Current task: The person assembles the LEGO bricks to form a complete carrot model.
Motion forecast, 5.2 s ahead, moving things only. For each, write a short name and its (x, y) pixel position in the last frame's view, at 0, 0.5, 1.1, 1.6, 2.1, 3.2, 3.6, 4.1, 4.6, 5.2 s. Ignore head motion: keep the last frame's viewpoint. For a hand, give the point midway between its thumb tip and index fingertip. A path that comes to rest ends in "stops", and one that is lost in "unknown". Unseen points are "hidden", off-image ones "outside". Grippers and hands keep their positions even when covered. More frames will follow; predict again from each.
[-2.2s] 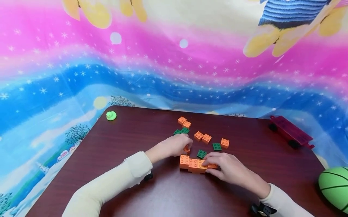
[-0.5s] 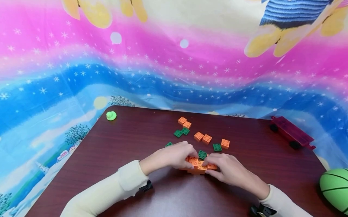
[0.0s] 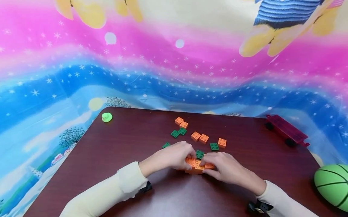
orange square brick: (204, 139) (204, 139) (203, 140) (205, 141) (205, 142) (202, 163) stops
right hand: (199, 170) (198, 158) (200, 141) (203, 144) (203, 145) (201, 168) (199, 170) stops

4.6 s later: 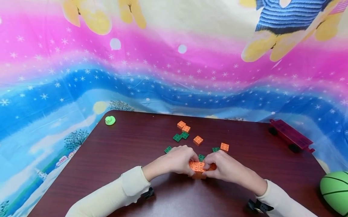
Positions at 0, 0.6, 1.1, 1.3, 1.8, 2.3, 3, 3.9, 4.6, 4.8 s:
orange square brick: (198, 140) (198, 140) (198, 140) (198, 140) (197, 145) (192, 151) (190, 148) (190, 162) stops
left hand: (193, 171) (193, 171) (198, 160) (197, 144) (193, 146) (190, 153) (191, 149) (190, 165) stops

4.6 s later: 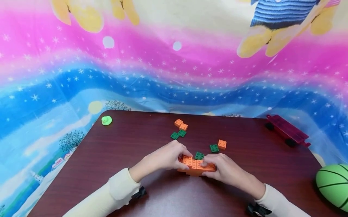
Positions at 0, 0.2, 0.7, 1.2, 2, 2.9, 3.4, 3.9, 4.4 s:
orange square brick: hidden hidden (208, 158) (208, 159) (206, 152) (197, 162) stops
right hand: (199, 172) (199, 172) (207, 156) (205, 161) (203, 157) (196, 168) stops

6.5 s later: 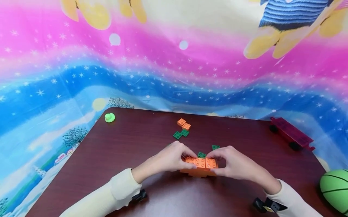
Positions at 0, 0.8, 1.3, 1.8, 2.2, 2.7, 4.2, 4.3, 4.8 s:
left hand: (195, 163) (195, 164) (195, 163) (195, 164) (195, 164) (195, 164) (177, 126) (176, 127) (176, 122)

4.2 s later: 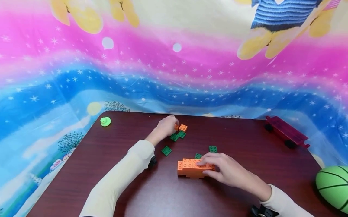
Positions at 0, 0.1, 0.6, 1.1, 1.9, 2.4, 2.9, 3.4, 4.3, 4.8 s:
orange square brick: (177, 127) (175, 127) (174, 123) (189, 146) (191, 161) stops
left hand: (174, 128) (173, 129) (172, 124) (188, 147) (192, 162) stops

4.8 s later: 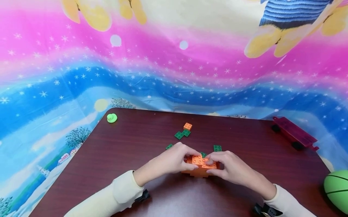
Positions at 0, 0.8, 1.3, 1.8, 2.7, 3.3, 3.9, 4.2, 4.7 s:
orange square brick: (188, 127) (188, 127) (187, 127) (191, 127) (212, 148) (207, 160) stops
right hand: (205, 170) (193, 128) (185, 126) (187, 129) (205, 150) (199, 162) (201, 164) stops

